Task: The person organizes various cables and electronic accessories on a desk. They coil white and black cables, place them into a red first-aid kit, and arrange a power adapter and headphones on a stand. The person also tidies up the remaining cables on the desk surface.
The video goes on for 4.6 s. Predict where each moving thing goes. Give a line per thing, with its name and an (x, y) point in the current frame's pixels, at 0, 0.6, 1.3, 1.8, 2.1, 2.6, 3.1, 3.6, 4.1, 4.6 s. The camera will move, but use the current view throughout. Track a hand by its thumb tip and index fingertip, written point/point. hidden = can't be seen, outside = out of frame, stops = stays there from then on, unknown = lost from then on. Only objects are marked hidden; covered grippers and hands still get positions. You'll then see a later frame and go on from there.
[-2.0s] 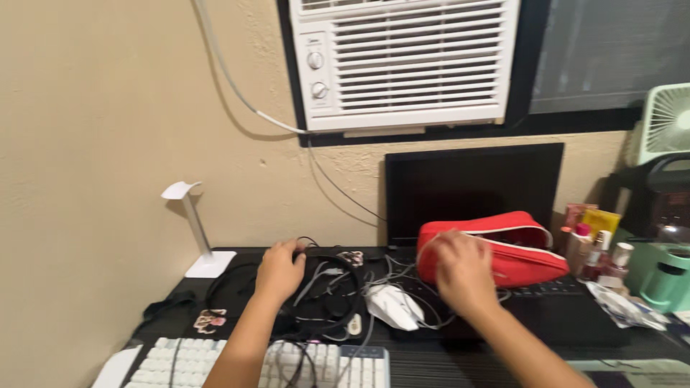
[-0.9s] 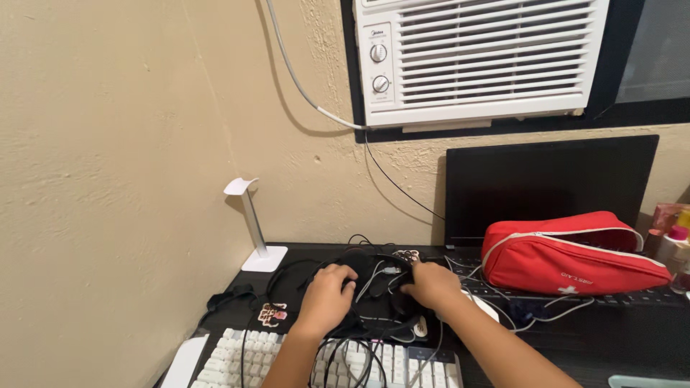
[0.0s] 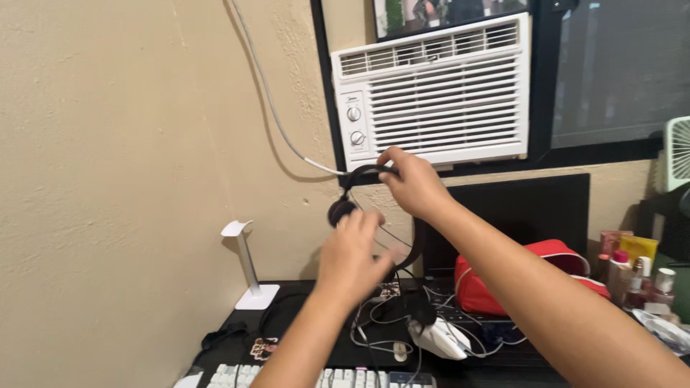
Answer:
black headset with microphone: (379, 216) (427, 246) (400, 184) (318, 212) (305, 224) (309, 239) (248, 233) (239, 232) (243, 253) (248, 255)
black headset cable: (369, 302) (389, 288) (421, 298) (374, 295) (362, 302) (355, 318) (323, 273) (274, 263) (287, 276) (298, 288)
left hand: (393, 254)/(378, 226) (374, 272)/(369, 287) (402, 218)/(381, 188) (263, 184)/(282, 194) (238, 203)/(261, 208) (238, 217)/(261, 222) (175, 213)/(201, 219) (202, 215)/(209, 222) (223, 241)/(221, 245) (254, 260)/(253, 254)
right hand: (382, 176)/(383, 162) (442, 200)/(438, 192) (414, 134)/(414, 129) (388, 228)/(377, 189) (345, 264)/(354, 205) (346, 205)/(335, 236) (296, 213)/(289, 221) (279, 237)/(271, 234) (276, 264)/(264, 257) (326, 277)/(328, 276)

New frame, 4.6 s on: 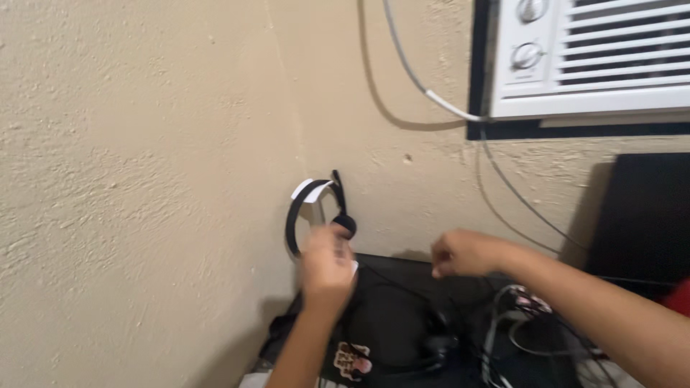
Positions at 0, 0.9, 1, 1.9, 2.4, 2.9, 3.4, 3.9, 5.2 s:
black headset cable: (399, 286) (455, 264) (460, 268) (499, 238) (457, 244) (557, 250) (597, 243) (599, 227) (537, 275)
left hand: (345, 243)/(342, 233) (440, 228)/(448, 235) (419, 215)/(428, 218) (342, 206)/(346, 206) (237, 226)/(243, 223) (390, 238)/(354, 213) (534, 267)/(517, 248) (393, 262)/(353, 264) (502, 295)/(462, 250)
right hand: (439, 275)/(440, 271) (487, 238)/(480, 229) (501, 282)/(491, 283) (618, 250)/(593, 248) outside/(674, 257) (611, 222)/(632, 227) outside outside (590, 289)/(574, 276)

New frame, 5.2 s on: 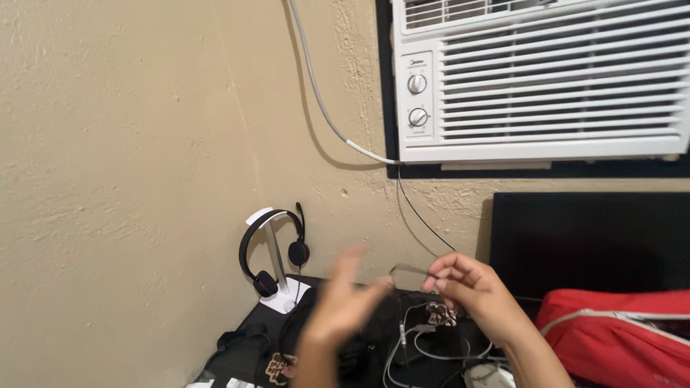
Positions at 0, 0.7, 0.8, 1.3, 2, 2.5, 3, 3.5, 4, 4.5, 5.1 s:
black headset cable: (408, 269) (383, 271) (386, 275) (352, 260) (421, 250) (371, 260) (456, 278) (418, 260) (397, 257) (397, 262) (451, 285)
left hand: (382, 285)/(362, 253) (343, 246)/(355, 243) (367, 233)/(374, 235) (342, 208)/(344, 204) (393, 250)/(392, 260) (360, 246)/(368, 242) (442, 266)/(453, 293) (393, 242)/(408, 251) (352, 235)/(361, 213) (371, 240)/(368, 220) (452, 285)/(441, 316)
right hand: (438, 278)/(431, 269) (427, 301)/(415, 285) (422, 299)/(410, 286) (428, 297)/(426, 295) (454, 269)/(450, 269) (459, 321)/(432, 306) (468, 268)/(465, 263) (451, 306)/(448, 290) (475, 278)/(465, 279) (461, 317)/(441, 308) (459, 290)/(452, 274)

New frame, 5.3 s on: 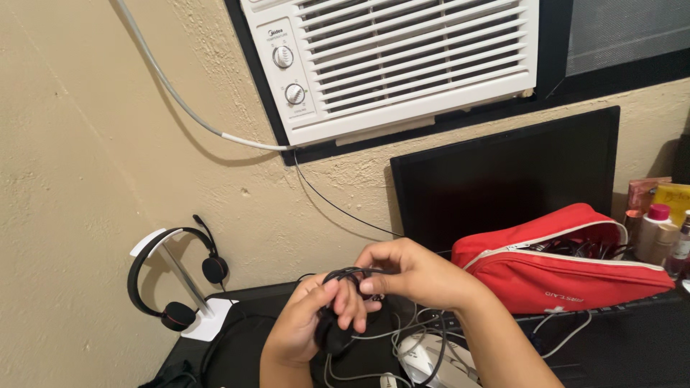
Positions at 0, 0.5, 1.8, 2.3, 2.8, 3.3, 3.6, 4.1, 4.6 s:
black headset cable: (345, 286) (322, 256) (388, 263) (364, 244) (370, 256) (362, 244) (337, 256) (336, 242) (353, 249)
left hand: (335, 277)/(339, 309) (268, 249)/(284, 269) (392, 270)/(397, 256) (352, 256)/(349, 269) (367, 271)/(376, 278) (337, 249)/(345, 267) (271, 251)/(296, 278) (308, 245)/(329, 253) (334, 241)/(342, 253)
right hand: (362, 285)/(356, 281) (404, 251)/(401, 250) (403, 257)/(399, 258) (378, 238)/(377, 244) (387, 237)/(385, 246) (386, 231)/(377, 242) (373, 272)/(357, 258) (347, 248)/(337, 241) outside

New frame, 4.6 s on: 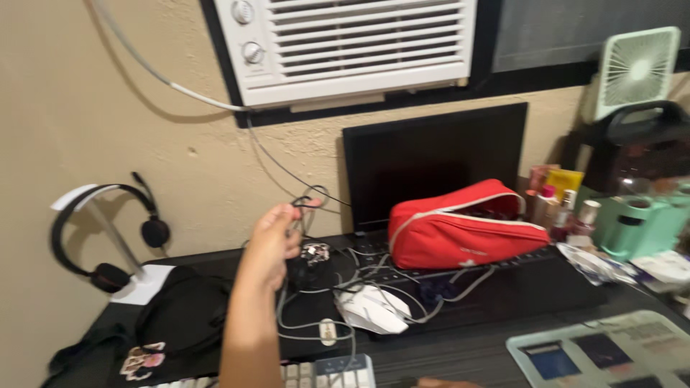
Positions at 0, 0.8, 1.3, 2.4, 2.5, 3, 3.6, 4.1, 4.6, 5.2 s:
black headset cable: (305, 213) (192, 157) (41, 134) outside outside outside (1, 297) (14, 299) (36, 297) (49, 312)
white computer mouse: (373, 308) (361, 312) hidden (389, 303) stops
left hand: (287, 205)/(294, 217) (159, 136)/(193, 145) outside outside outside outside outside (14, 285)/outside (25, 306)/(26, 305) outside
right hand: outside (367, 338)/(356, 318) (226, 259)/(239, 187) (113, 293)/(110, 291) (100, 276)/(96, 278) outside/(2, 274) (23, 370)/(40, 366) (79, 322)/(67, 343) (106, 302)/(94, 324) (140, 331)/(142, 328)

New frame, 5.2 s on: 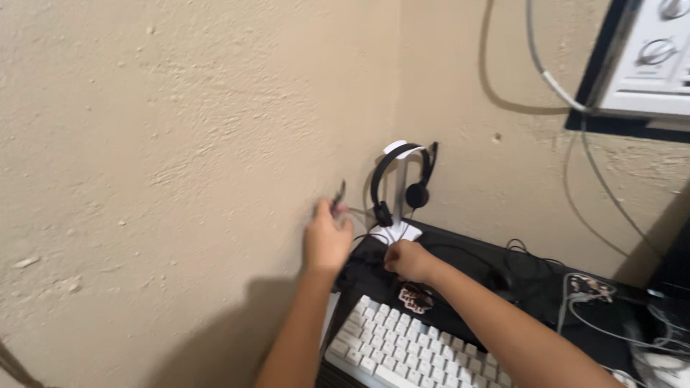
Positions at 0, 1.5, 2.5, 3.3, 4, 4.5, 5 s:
black headset cable: (354, 221) (355, 244) (353, 241) (357, 238) stops
left hand: (342, 211)/(334, 206) (405, 292)/(379, 272) (399, 291)/(375, 271) (404, 275)/(390, 263) (409, 276)/(388, 262) stops
right hand: (388, 268)/(389, 266) (390, 276)/(389, 267) (389, 272)/(385, 266) (393, 265)/(395, 255) stops

